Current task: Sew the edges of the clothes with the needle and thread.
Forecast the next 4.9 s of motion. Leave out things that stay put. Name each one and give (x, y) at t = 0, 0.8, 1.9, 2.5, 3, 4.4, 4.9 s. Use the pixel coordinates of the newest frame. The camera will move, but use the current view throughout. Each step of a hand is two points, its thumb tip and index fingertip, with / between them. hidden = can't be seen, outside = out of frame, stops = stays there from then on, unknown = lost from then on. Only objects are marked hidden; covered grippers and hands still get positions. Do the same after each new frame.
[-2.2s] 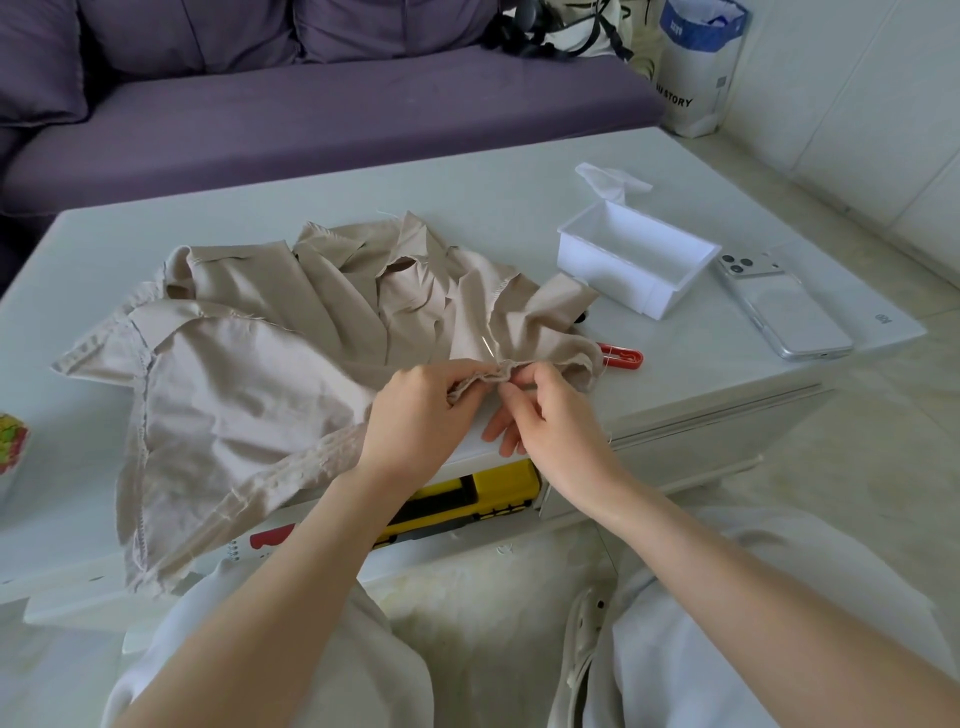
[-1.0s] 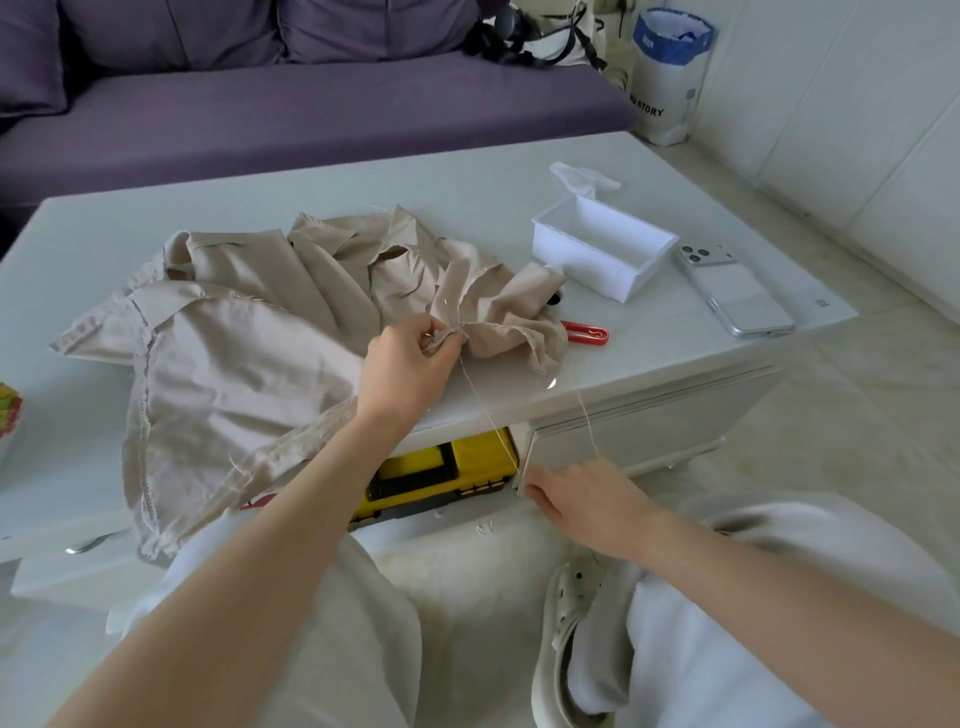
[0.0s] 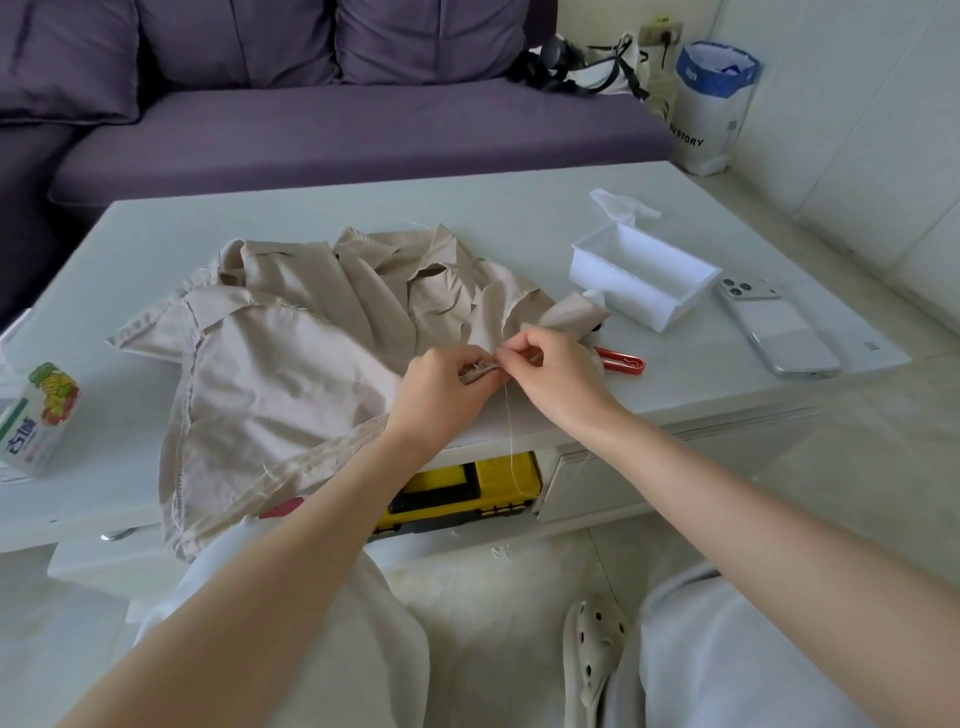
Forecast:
sewing needle with white thread: (497, 360) (538, 268) (503, 382) (515, 358) (645, 467) (563, 383) (557, 387)
left hand: (501, 364)/(499, 376) (543, 396)/(554, 366) (488, 352)/(502, 387) (501, 333)/(517, 371) (556, 454)/(559, 469) (517, 409)/(500, 389) (516, 416)/(494, 403)
right hand: (497, 345)/(495, 356) (534, 256)/(527, 276) (513, 385)/(502, 410) (590, 444)/(579, 466) (626, 474)/(609, 454) (576, 370)/(569, 380) (576, 377)/(568, 387)

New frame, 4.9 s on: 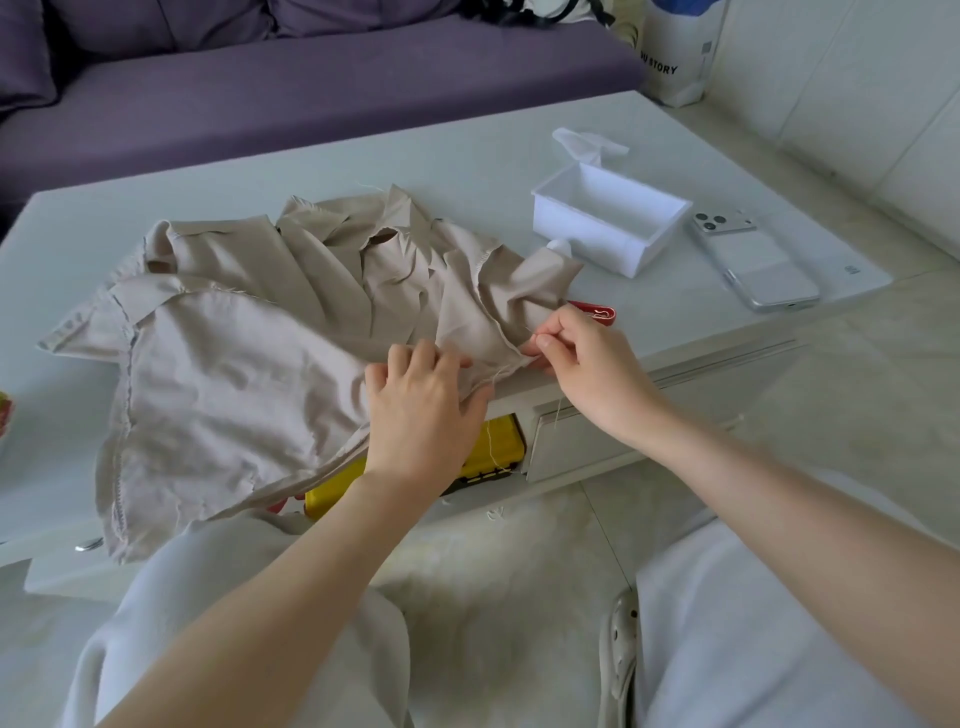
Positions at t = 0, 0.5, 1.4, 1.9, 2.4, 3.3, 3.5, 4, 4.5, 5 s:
sewing needle with white thread: (522, 347) (518, 350) (506, 367) (500, 376) (496, 363) (497, 366) (499, 369) (496, 362) (501, 366) (489, 365)
left hand: (481, 382)/(458, 370) (480, 389)/(482, 386) (480, 385)/(481, 381) (489, 387)/(492, 387) (487, 385)/(487, 380) (482, 382)/(488, 374) (486, 384)/(490, 375) (481, 370)/(486, 367) (480, 363)/(496, 358) (468, 358)/(481, 364)
right hand: (540, 334)/(533, 346) (528, 344)/(528, 350) (548, 382)/(524, 375) (538, 377)/(517, 387) (516, 353)/(500, 355) (500, 367)/(493, 362) (500, 376)/(493, 368) (509, 357)/(505, 342) (515, 369)/(519, 365) (526, 376)/(503, 377)

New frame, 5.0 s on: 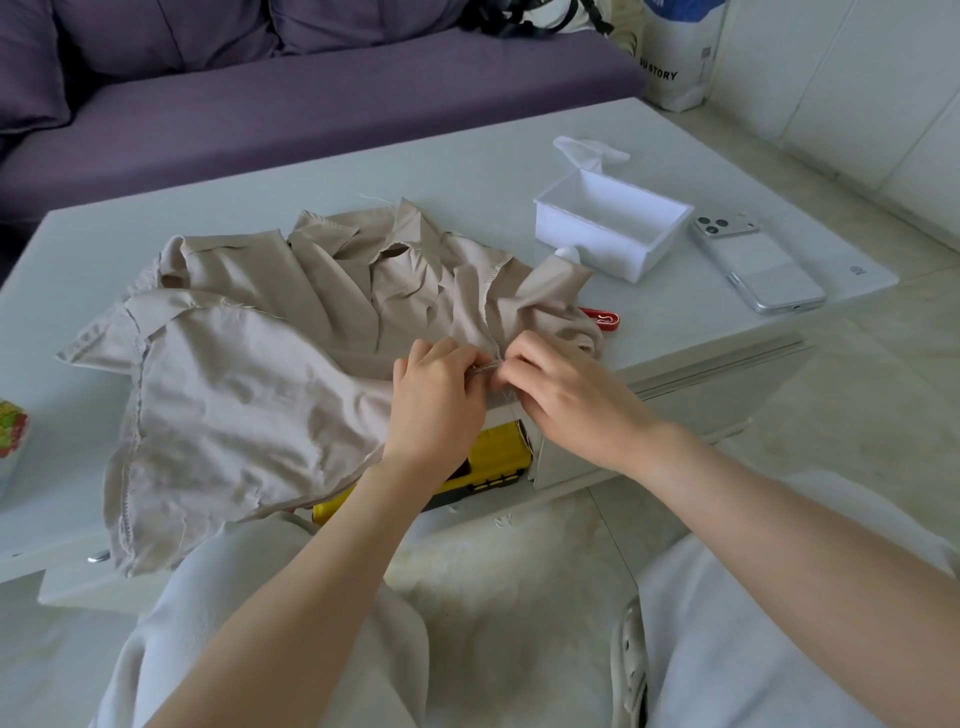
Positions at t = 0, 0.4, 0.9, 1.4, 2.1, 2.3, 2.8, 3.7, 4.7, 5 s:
sewing needle with white thread: (494, 372) (491, 390) (517, 483) (524, 458) (486, 404) (487, 481) (513, 432) (490, 459) (502, 384) (517, 366)
left hand: (472, 365)/(485, 371) (472, 369)/(488, 380) (466, 360)/(475, 366) (466, 360)/(471, 366) (471, 360)/(478, 378) (478, 354)/(472, 380) (480, 350)/(477, 371) (483, 349)/(470, 380) (487, 374)/(486, 385) (487, 384)/(488, 378)
right hand: (530, 382)/(508, 384) (507, 403)/(497, 407) (518, 494)/(504, 497) (534, 438)/(518, 454) (478, 399)/(480, 418) (482, 469)/(487, 488) (511, 434)/(511, 427) (482, 457)/(496, 480) (503, 384)/(501, 353) (520, 358)/(524, 361)

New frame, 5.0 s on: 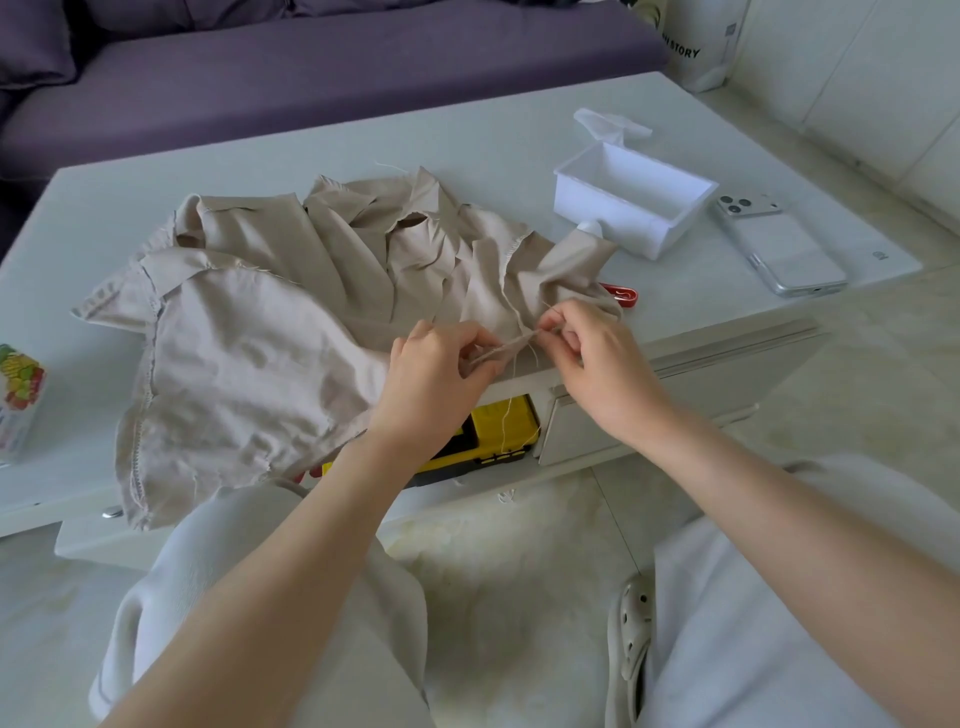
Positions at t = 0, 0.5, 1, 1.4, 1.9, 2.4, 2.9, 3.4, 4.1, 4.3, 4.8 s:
sewing needle with white thread: (534, 338) (509, 364) (319, 357) (294, 467) (112, 493) (82, 522) (267, 440) (388, 447) (527, 358) (519, 357) (513, 362)
left hand: (504, 354)/(505, 348) (497, 362)/(518, 355) (314, 368)/(330, 391) (290, 476)/(271, 509) (122, 493)/(115, 524) (81, 523)/(68, 552) (274, 449)/(304, 460) (362, 422)/(392, 427) (501, 352)/(484, 357) (479, 349)/(475, 360) (487, 348)/(480, 356)
right hand: (537, 329)/(541, 333) (497, 371)/(501, 416) (457, 467)/(449, 495) (517, 454)/(517, 484) (461, 476)/(472, 494) (442, 431)/(443, 419) (264, 472)/(235, 462) (393, 445)/(378, 463) (539, 361)/(527, 366) (534, 364)/(523, 367) (525, 369)/(518, 369)

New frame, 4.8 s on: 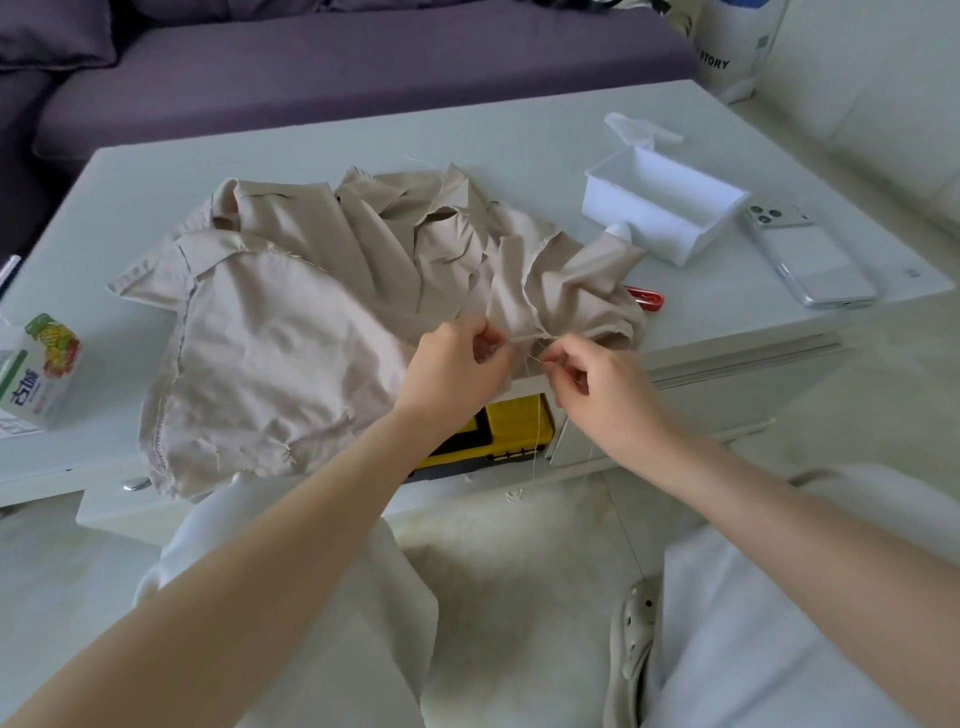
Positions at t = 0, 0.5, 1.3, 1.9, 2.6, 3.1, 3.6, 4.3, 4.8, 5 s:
sewing needle with white thread: (537, 357) (537, 356) (515, 341) (536, 354) (525, 353) (535, 324) (576, 287) (644, 263) (561, 333) (557, 363)
left hand: (512, 341)/(505, 349) (521, 346)/(513, 357) (501, 318)/(506, 322) (529, 335)/(533, 347) (512, 323)/(509, 333) (526, 339)/(529, 345) (528, 365)/(525, 376) (546, 290)/(559, 312) (462, 273)/(479, 272) (459, 347)/(471, 350)
right hand: (549, 364)/(541, 364) (544, 360)/(542, 361) (525, 368)/(512, 349) (536, 354)/(527, 367) (514, 395)/(517, 385) (535, 320)/(544, 315) (573, 271)/(579, 300) (660, 256)/(651, 271) (568, 325)/(580, 364) (558, 358)/(591, 390)

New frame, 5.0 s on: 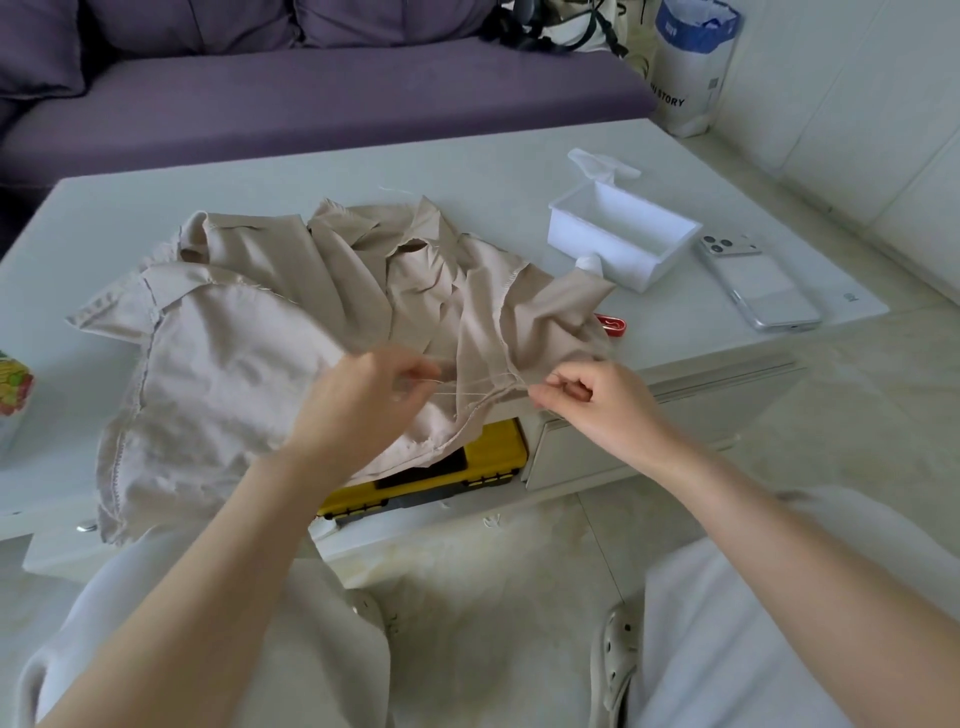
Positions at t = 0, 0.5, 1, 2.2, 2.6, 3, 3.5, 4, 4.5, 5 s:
sewing needle with white thread: (525, 390) (538, 388) (523, 477) (512, 406) (521, 390) (517, 389) (513, 409) (512, 410) (503, 415) (500, 404)
left hand: (429, 377)/(442, 379) (378, 375)/(350, 384) (529, 495)/(473, 510) (486, 451)/(481, 454) (476, 432)/(483, 426) (459, 446)/(470, 426) (456, 429)/(462, 428) (462, 417)/(463, 423) (475, 410)/(477, 423) (482, 409)/(476, 418)
right hand: (526, 386)/(559, 417) (542, 375)/(558, 406) (557, 360)/(528, 347) (537, 410)/(507, 403) (535, 395)/(520, 381) (530, 390)/(526, 396) (521, 409)/(523, 416) (525, 410)/(523, 413) (525, 422)/(516, 430) (527, 388)/(503, 398)

